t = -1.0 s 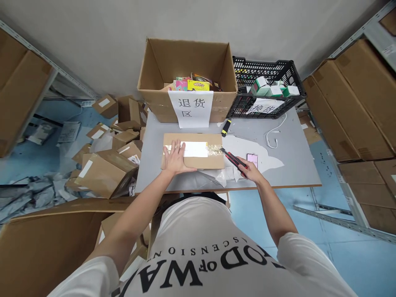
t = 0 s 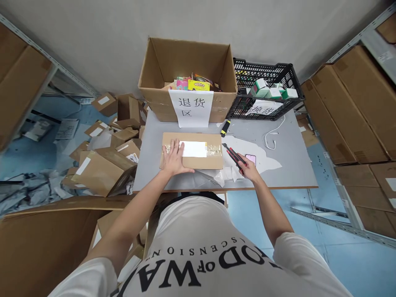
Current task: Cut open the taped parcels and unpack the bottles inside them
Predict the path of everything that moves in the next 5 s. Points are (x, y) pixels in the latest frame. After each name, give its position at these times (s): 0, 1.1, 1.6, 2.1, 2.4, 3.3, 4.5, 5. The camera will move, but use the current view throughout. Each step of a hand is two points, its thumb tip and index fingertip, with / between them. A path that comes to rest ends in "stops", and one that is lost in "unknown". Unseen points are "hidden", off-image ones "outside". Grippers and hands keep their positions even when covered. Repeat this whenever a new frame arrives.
red and black utility knife: (235, 156) (237, 167) (241, 169) (196, 151) (171, 149) (205, 149) hidden (227, 161)
left hand: (194, 170)/(183, 143) (194, 169)/(183, 143) (194, 169)/(184, 143) (185, 174)/(183, 159) stops
right hand: (238, 162)/(237, 154) (242, 172)/(238, 165) (246, 174)/(243, 166) (208, 156)/(201, 147) (184, 151)/(175, 145) (215, 148)/(207, 147) unknown

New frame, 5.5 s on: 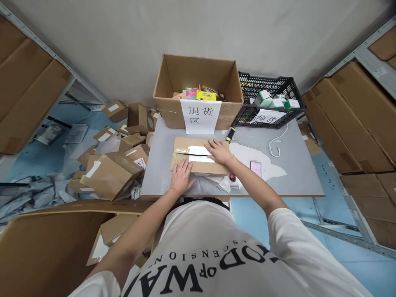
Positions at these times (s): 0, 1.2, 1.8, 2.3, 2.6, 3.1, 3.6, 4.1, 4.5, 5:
left hand: (195, 178)/(193, 162) (195, 182)/(193, 162) (195, 182)/(196, 163) (195, 182)/(193, 163) (195, 182)/(193, 163) (193, 179)/(192, 161) (183, 167)/(174, 149) (178, 180)/(174, 150) (176, 179)/(177, 149) (177, 174)/(179, 150)
right hand: (208, 157)/(205, 145) (221, 154)/(222, 143) (224, 147)/(228, 147) (177, 152)/(171, 147) (175, 151)/(175, 149) (196, 136)/(195, 130) (213, 125)/(220, 129) (204, 135)/(201, 125) (192, 171)/(191, 159) (200, 183)/(196, 181)

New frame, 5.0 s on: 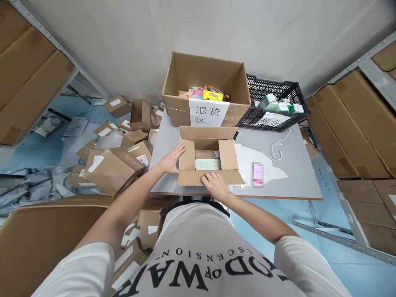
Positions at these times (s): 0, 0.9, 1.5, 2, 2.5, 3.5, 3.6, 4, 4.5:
cardboard parcel with white label: (208, 159) (209, 156) (209, 161) (209, 157) (205, 147) (204, 146) (205, 146) (204, 146) (207, 147)
green and white product box: (207, 164) (207, 164) (207, 164) (207, 164) (207, 164) (207, 164) (207, 164) (201, 155) (204, 155)
left hand: (183, 172)/(186, 149) (203, 169)/(204, 166) (196, 177)/(185, 153) (192, 177)/(178, 151) (189, 164)/(176, 142) (188, 164)/(177, 143) (189, 164)/(178, 143) (192, 168)/(187, 149) (194, 168)/(189, 151)
right hand: (206, 183)/(202, 180) (214, 166)/(211, 164) (227, 178)/(232, 148) (228, 177)/(237, 151) (224, 168)/(234, 144) unknown

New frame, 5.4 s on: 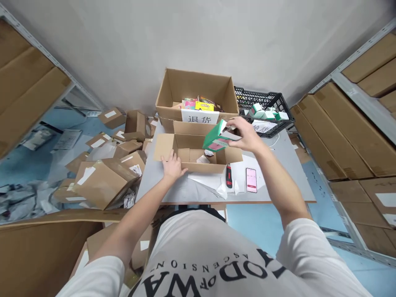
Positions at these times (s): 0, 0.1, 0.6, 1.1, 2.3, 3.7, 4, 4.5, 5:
green and white product box: (218, 137) (227, 143) (218, 180) (210, 184) (211, 186) (208, 190) (207, 193) (207, 200) (207, 200)
light green bottle with silver lid: hidden hidden hidden hidden hidden (209, 184) (209, 184) (216, 166) (217, 156)
left hand: (187, 168)/(180, 159) (187, 169)/(180, 159) (188, 170)/(182, 157) (197, 182)/(201, 174) (211, 191)/(209, 184) (212, 200)/(203, 180) (211, 193)/(204, 176) (214, 185)/(208, 162) (206, 173)/(216, 163)
right hand: (228, 142)/(224, 128) (240, 150)/(238, 136) (226, 187)/(221, 177) (212, 191)/(206, 177) (215, 190)/(216, 184) (216, 175)/(214, 178) (218, 169)/(218, 173) (235, 144)/(235, 149) (241, 138)/(234, 132)

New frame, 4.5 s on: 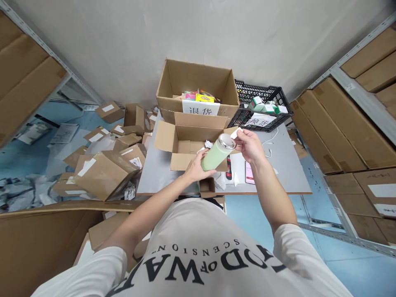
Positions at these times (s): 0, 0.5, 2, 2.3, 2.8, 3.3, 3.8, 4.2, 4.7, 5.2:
light green bottle with silver lid: (217, 153) (219, 142) (220, 147) (219, 148) (219, 152) (222, 156) (220, 171) (217, 179) (217, 182) (212, 182)
left hand: (215, 172)/(209, 150) (208, 158)/(217, 150) (210, 168)/(211, 159) (209, 169)/(211, 161) (201, 163)/(214, 167) (203, 181)/(204, 175) (205, 192)/(204, 173) stops
right hand: (236, 129)/(236, 136) (243, 123)/(236, 119) (240, 128)/(231, 122) (239, 130)/(229, 122) (237, 136)/(229, 124) (241, 148)/(238, 132) (235, 171)/(236, 153) (225, 183)/(225, 164) (226, 191)/(225, 171) (215, 193)/(212, 177)

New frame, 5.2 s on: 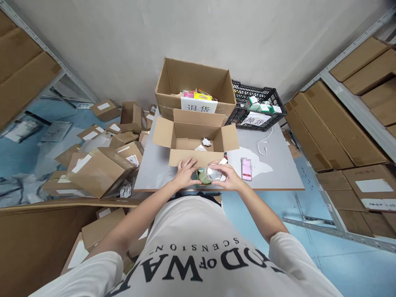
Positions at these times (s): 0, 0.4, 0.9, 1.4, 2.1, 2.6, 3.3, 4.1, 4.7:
green and white product box: (203, 177) (202, 177) (203, 178) (204, 177) (203, 177) (203, 176) (216, 169) (271, 75) (248, 94)
left hand: (202, 184)/(201, 169) (201, 184)/(201, 171) (202, 183)/(200, 171) (203, 183)/(203, 173) (202, 178)/(204, 173) (200, 185)/(199, 171) (188, 176)/(189, 165) (189, 158)/(187, 152) (187, 158)/(185, 152)
right hand: (212, 185)/(210, 169) (206, 187)/(203, 174) (204, 185)/(200, 178) (212, 182)/(208, 171) (205, 177)/(199, 170) (204, 187)/(200, 172) (220, 179)/(213, 160) (281, 62)/(284, 66) (243, 95)/(251, 93)

